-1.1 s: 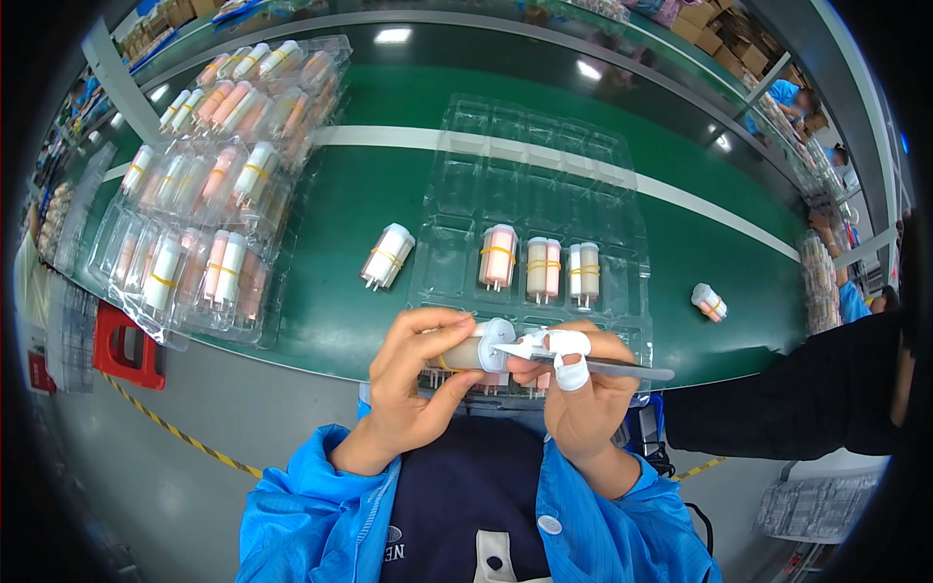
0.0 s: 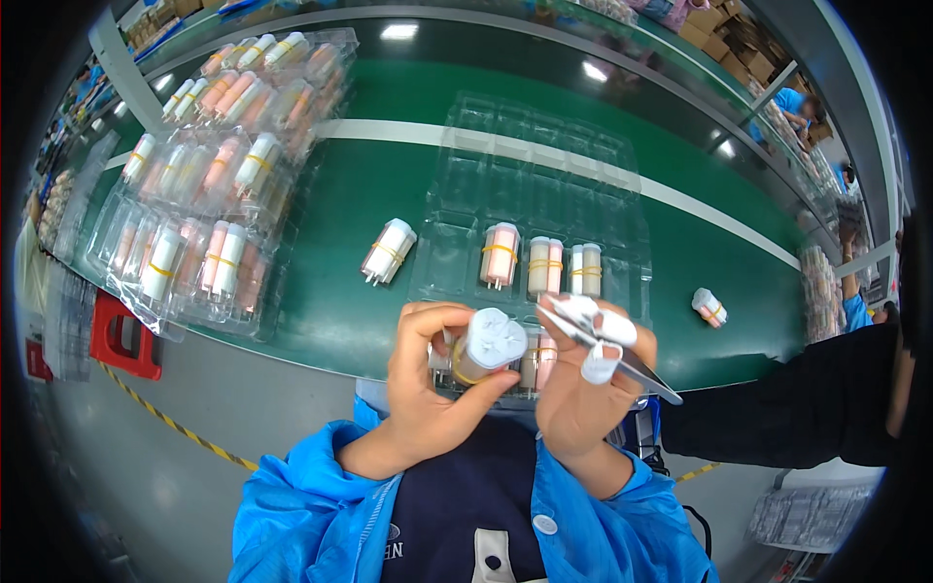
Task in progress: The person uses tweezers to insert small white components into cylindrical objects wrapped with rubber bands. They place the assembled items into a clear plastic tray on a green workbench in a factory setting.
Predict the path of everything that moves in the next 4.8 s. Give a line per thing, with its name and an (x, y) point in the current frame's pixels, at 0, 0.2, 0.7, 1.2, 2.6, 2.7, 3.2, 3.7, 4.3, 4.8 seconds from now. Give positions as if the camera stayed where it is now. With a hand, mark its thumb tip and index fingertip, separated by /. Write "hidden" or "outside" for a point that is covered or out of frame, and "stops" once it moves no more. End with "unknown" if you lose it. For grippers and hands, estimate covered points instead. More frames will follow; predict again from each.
rubber-banded tube bundle with pale blue cap: (488, 344) (529, 346) (540, 367) (545, 390) (540, 376) (541, 377) (538, 376) (512, 362) (503, 359) (500, 359)
metal tweezers with white tips: (609, 351) (588, 326) (594, 329) (596, 344) (599, 341) (604, 345) (596, 360) (609, 362) (604, 394) (601, 393)
left hand: (507, 377)/(474, 316) (530, 383)/(509, 324) (502, 383)/(529, 373) (517, 403)/(528, 397) (519, 392)/(528, 387) (519, 392)/(524, 383) (532, 401)/(523, 337) (510, 388)/(501, 340) (508, 385)/(502, 327) (507, 384)/(501, 329)
right hand: (595, 353)/(593, 316) (583, 321)/(577, 289) (562, 323)/(556, 298) (563, 344)/(555, 319) (558, 332)/(558, 305) (567, 334)/(565, 306) (579, 362)/(576, 328) (597, 362)/(603, 334) (562, 403)/(573, 372) (555, 398)/(564, 370)

